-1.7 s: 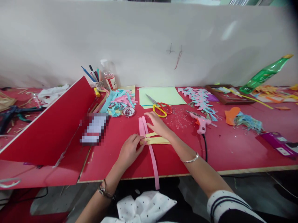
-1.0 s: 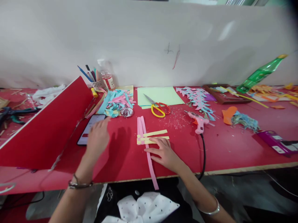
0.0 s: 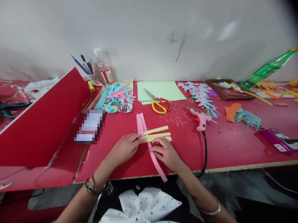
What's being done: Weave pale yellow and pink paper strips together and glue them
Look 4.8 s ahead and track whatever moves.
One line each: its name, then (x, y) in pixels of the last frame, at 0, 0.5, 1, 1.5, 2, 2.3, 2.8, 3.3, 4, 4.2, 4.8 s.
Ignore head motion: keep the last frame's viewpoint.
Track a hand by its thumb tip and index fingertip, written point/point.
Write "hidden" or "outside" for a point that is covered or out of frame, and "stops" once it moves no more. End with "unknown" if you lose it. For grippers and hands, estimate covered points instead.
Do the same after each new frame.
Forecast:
left hand: (137, 144)/(145, 141) (137, 147)/(146, 142) (138, 148)/(148, 144) (140, 146)/(145, 142) (144, 139)/(143, 133) (142, 132)/(140, 134) (140, 128)/(138, 135) (141, 129)/(139, 133) (146, 136)/(141, 138) (143, 133)/(140, 136) (147, 135)/(144, 133)
right hand: (154, 150)/(149, 152) (155, 152)/(149, 154) (159, 143)/(151, 138) (156, 133)/(152, 128) (156, 125)/(152, 124) (143, 127)/(138, 127) (161, 140)/(158, 137) (160, 137)/(159, 136) (148, 130)/(148, 133) (145, 130)/(146, 131) (150, 135)/(145, 124)

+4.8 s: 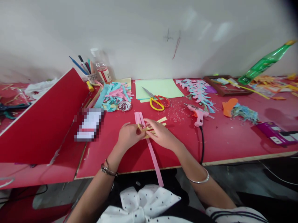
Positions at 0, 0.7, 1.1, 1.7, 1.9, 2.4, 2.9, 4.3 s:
long pink paper strip: (150, 148) (150, 148) (150, 147) (145, 125) (145, 125) (145, 122) (144, 119) (144, 118)
left hand: (145, 131)/(143, 130) (141, 127)/(139, 132) (140, 125)/(139, 131) (140, 127)/(138, 133) (140, 127)/(138, 132) (140, 127)/(141, 131) (142, 139)/(142, 132) (142, 136)/(143, 133)
right hand: (148, 131)/(142, 121) (154, 128)/(144, 123) (152, 145)/(147, 136) (148, 133)/(148, 137) (149, 133)/(149, 134) (150, 132)/(147, 129) (147, 137)/(146, 131) (148, 135)/(145, 134)

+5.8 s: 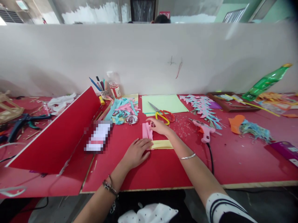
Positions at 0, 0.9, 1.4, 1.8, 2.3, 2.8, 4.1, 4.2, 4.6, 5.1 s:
left hand: (148, 152)/(154, 144) (148, 152)/(151, 140) (148, 151)/(153, 144) (117, 131)/(117, 123) (120, 133)/(121, 124) (148, 150)/(148, 138) (146, 151)/(144, 143) (146, 149)/(145, 144) (145, 147)/(145, 142) (146, 147)/(147, 145)
right hand: (150, 127)/(146, 121) (148, 126)/(147, 123) (147, 127)/(148, 126) (150, 123)/(148, 123) (151, 121)/(150, 121) (156, 133)/(157, 136) (155, 147)/(150, 142) (155, 146)/(150, 142) (159, 145)/(152, 141) (157, 146)/(151, 141)

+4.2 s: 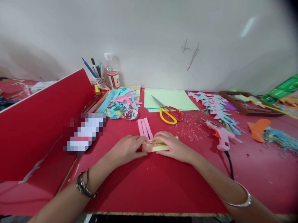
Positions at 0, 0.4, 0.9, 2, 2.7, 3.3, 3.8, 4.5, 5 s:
left hand: (145, 153)/(145, 146) (145, 150)/(145, 143) (146, 150)/(147, 147) (146, 150)/(148, 146) (146, 149)/(148, 148) (146, 149)/(149, 146) (146, 149)/(150, 148) stops
right hand: (157, 150)/(151, 144) (162, 149)/(154, 143) (160, 150)/(153, 143) (159, 147)/(154, 143) (155, 149)/(152, 144) (157, 149)/(151, 146) (158, 147)/(151, 144) (150, 138)/(146, 129) (156, 123)/(150, 118)

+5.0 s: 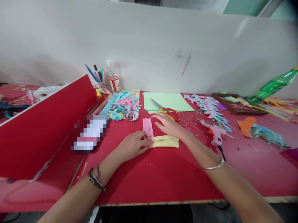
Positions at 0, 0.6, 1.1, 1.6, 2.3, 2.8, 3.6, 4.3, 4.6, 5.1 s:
left hand: (149, 147)/(153, 145) (145, 147)/(147, 142) (146, 147)/(150, 144) (148, 148)/(150, 143) (149, 147)/(150, 144) (148, 146)/(147, 146) (146, 146)/(143, 144) (152, 165)/(159, 144) (152, 168)/(158, 144) (152, 168)/(158, 144)
right hand: (156, 123)/(150, 119) (156, 147)/(153, 141) (155, 147)/(152, 140) (154, 146)/(152, 141) (154, 147)/(152, 140) (154, 147)/(153, 142) (155, 146)/(152, 141) (163, 145)/(161, 142) (161, 143)/(158, 142) (163, 141)/(158, 141)

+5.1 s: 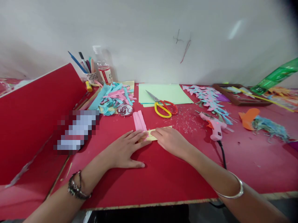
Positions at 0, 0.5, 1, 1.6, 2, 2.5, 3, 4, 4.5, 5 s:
left hand: (145, 167)/(152, 141) (144, 166)/(151, 142) (117, 120)/(109, 106) (137, 136)/(137, 123) (142, 145)/(147, 136) (142, 145)/(147, 136) (147, 146)/(147, 138) (146, 145)/(146, 143) (141, 146)/(147, 143) (145, 146)/(148, 143)
right hand: (158, 137)/(152, 137) (153, 139)/(150, 137) (154, 139)/(153, 142) (154, 141)/(150, 139) (154, 143)/(149, 140) (153, 143)/(153, 144) (152, 139)/(151, 139) (154, 138)/(151, 139) (154, 140)/(152, 136) (152, 138)/(152, 138)

